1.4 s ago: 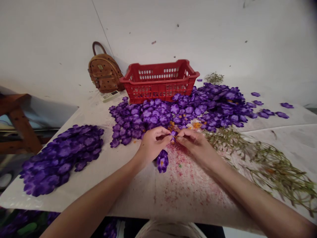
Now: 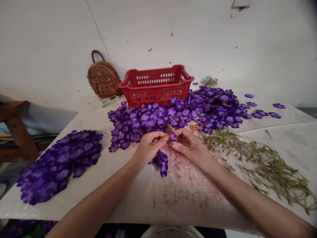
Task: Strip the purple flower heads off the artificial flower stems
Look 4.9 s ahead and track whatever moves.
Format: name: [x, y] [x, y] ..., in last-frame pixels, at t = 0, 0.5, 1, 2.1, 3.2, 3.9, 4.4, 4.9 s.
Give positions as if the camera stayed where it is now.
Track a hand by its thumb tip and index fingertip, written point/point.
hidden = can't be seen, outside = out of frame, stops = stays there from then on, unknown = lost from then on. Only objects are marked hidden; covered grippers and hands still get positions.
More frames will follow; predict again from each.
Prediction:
purple fabric petal: hidden hidden [133, 139] [166, 140] [173, 140] [172, 138] hidden hidden
left hand: [171, 137]/[170, 142] [149, 138]/[153, 137] [133, 138]/[135, 140] [166, 135]/[165, 140] [168, 139]/[170, 141] [171, 138]/[172, 142] [144, 148]/[144, 148] [150, 149]/[152, 156]
right hand: [171, 143]/[173, 139] [176, 140]/[179, 145] [176, 140]/[181, 145] [171, 138]/[176, 143] [174, 137]/[179, 143] [168, 145]/[172, 141] [176, 137]/[184, 143] [174, 138]/[180, 145]

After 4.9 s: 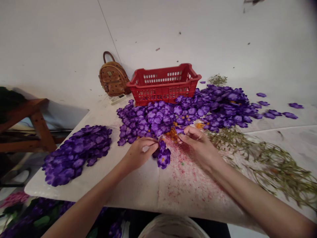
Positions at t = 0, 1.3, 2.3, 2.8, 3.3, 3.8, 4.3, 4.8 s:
green sprig with purple flowers: [162, 155] [163, 155] [166, 153] [166, 155] [166, 153] [167, 153] [158, 164] [158, 164]
purple flower head: [180, 132] [179, 133] [180, 133] [178, 135] [178, 135] [176, 138] hidden hidden
purple flower head: hidden hidden hidden hidden hidden hidden [152, 128] [166, 128]
left hand: [156, 144]/[157, 150] [155, 144]/[155, 146] [172, 137]/[175, 137] [172, 141]/[175, 141] [172, 140]/[173, 141] [173, 142]/[175, 146] [155, 129]/[152, 127] [163, 128]/[162, 134]
right hand: [179, 134]/[185, 141] [179, 135]/[186, 142] [179, 136]/[186, 143] [178, 139]/[185, 145] [176, 139]/[183, 145] [174, 141]/[185, 148] [165, 156]/[177, 162] [182, 140]/[178, 141]

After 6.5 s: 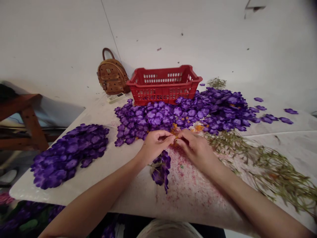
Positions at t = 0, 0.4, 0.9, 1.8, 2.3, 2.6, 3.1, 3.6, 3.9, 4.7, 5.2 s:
purple flower head: [168, 138] [170, 135] [174, 135] [177, 137] [179, 140] [179, 137] [177, 137] [180, 133] [179, 131] [178, 135] [178, 135]
purple fabric petal: hidden hidden hidden hidden hidden hidden hidden [138, 118] [170, 133] [177, 137] [178, 135]
left hand: [175, 137]/[175, 141] [170, 137]/[174, 130] [172, 139]/[173, 133] [174, 139]/[176, 139] [176, 139]/[175, 142] [177, 136]/[175, 141] [161, 134]/[163, 132] [139, 117]/[139, 119] [168, 131]/[167, 134] [174, 133]/[175, 137] [175, 136]/[175, 139]
right hand: [177, 139]/[178, 144] [179, 137]/[182, 144] [178, 138]/[182, 147] [179, 139]/[184, 145] [181, 135]/[184, 140] [174, 144]/[177, 138] [180, 139]/[182, 147] [182, 136]/[186, 143] [182, 133]/[184, 138] [181, 134]/[184, 140] [185, 132]/[186, 139]

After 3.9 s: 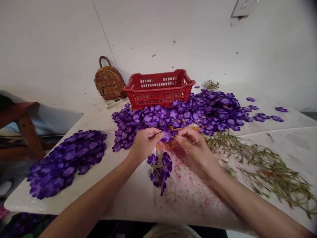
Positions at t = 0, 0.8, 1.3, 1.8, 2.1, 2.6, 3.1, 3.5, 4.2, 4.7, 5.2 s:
green sprig with purple flowers: [160, 171] [160, 171] [160, 171] [160, 171] [160, 171] [161, 173] [162, 156] [166, 153] [177, 148] [180, 149] [177, 139]
purple flower head: [174, 134] [173, 138] [174, 137] [172, 138] [174, 139] [177, 135] [183, 132] [174, 148] [185, 142] [185, 141] [191, 133]
purple fabric petal: [166, 136] [172, 139] [173, 138] [172, 139] hidden hidden hidden hidden hidden hidden hidden
left hand: [164, 134]/[164, 137] [170, 135]/[171, 140] [171, 139]/[171, 142] [173, 138]/[171, 143] [172, 141]/[170, 149] [156, 164]/[153, 167] [162, 144]/[161, 146] [167, 134]/[163, 135] [172, 142]/[173, 142] [174, 145]/[175, 147] [168, 136]/[168, 140]
right hand: [177, 136]/[180, 141] [176, 137]/[180, 142] [179, 134]/[182, 141] [171, 146]/[174, 141] [174, 144]/[177, 145] [177, 140]/[183, 145] [183, 136]/[187, 143] [172, 151]/[179, 155] [183, 140]/[185, 135] [183, 138]/[185, 137] [190, 132]/[193, 132]

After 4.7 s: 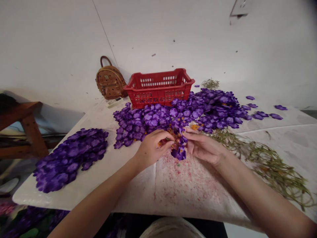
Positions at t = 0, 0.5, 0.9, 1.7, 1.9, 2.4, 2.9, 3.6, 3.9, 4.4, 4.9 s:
green sprig with purple flowers: [178, 145] [175, 136] [170, 137] [170, 137] [169, 136] [171, 137] [170, 138] [171, 142] [166, 145] [161, 146] [169, 149]
purple flower head: [183, 138] [189, 129] [177, 140] [178, 135] [179, 135] [181, 135] [182, 136] [180, 133] [175, 138] [176, 133] [179, 129]
left hand: [173, 141]/[174, 143] [168, 133]/[167, 137] [169, 131]/[167, 137] [167, 132]/[164, 128] [168, 134]/[168, 129] [167, 137]/[171, 130] [165, 130]/[167, 131] [161, 141]/[170, 133] [167, 139]/[169, 135] [168, 132]/[167, 136] [172, 141]/[173, 143]
right hand: [182, 135]/[184, 133] [188, 129]/[191, 129] [176, 142]/[178, 146] [178, 137]/[180, 141] [179, 138]/[181, 139] [181, 136]/[182, 136] [181, 134]/[185, 136] [179, 134]/[183, 140] [174, 140]/[176, 146] [176, 136]/[178, 142] [178, 132]/[180, 138]

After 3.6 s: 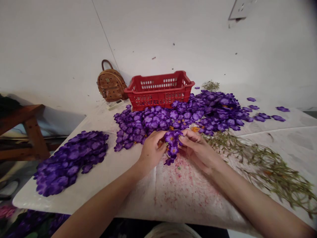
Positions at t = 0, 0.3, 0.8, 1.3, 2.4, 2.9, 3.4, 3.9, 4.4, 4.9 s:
green sprig with purple flowers: [171, 145] [166, 148] [161, 150] [169, 153] [170, 154] [170, 156] [171, 150] [157, 155] [142, 144] [155, 145]
purple flower head: [180, 136] [175, 141] [176, 136] [179, 132] [177, 137] [176, 138] hidden hidden hidden hidden
left hand: [161, 144]/[170, 136] [167, 141]/[170, 138] [168, 135]/[168, 139] [172, 143]/[173, 146] [169, 143]/[173, 143] [170, 144]/[173, 146] [168, 140]/[172, 142] [160, 132]/[161, 133] [153, 140]/[152, 143] [160, 148]/[160, 148]
right hand: [179, 137]/[184, 143] [174, 144]/[177, 149] [176, 139]/[178, 146] [179, 135]/[180, 141] [178, 140]/[182, 148] [177, 142]/[183, 149] [176, 139]/[182, 146] [169, 153]/[169, 161] [171, 148]/[168, 151] [165, 149]/[163, 150]

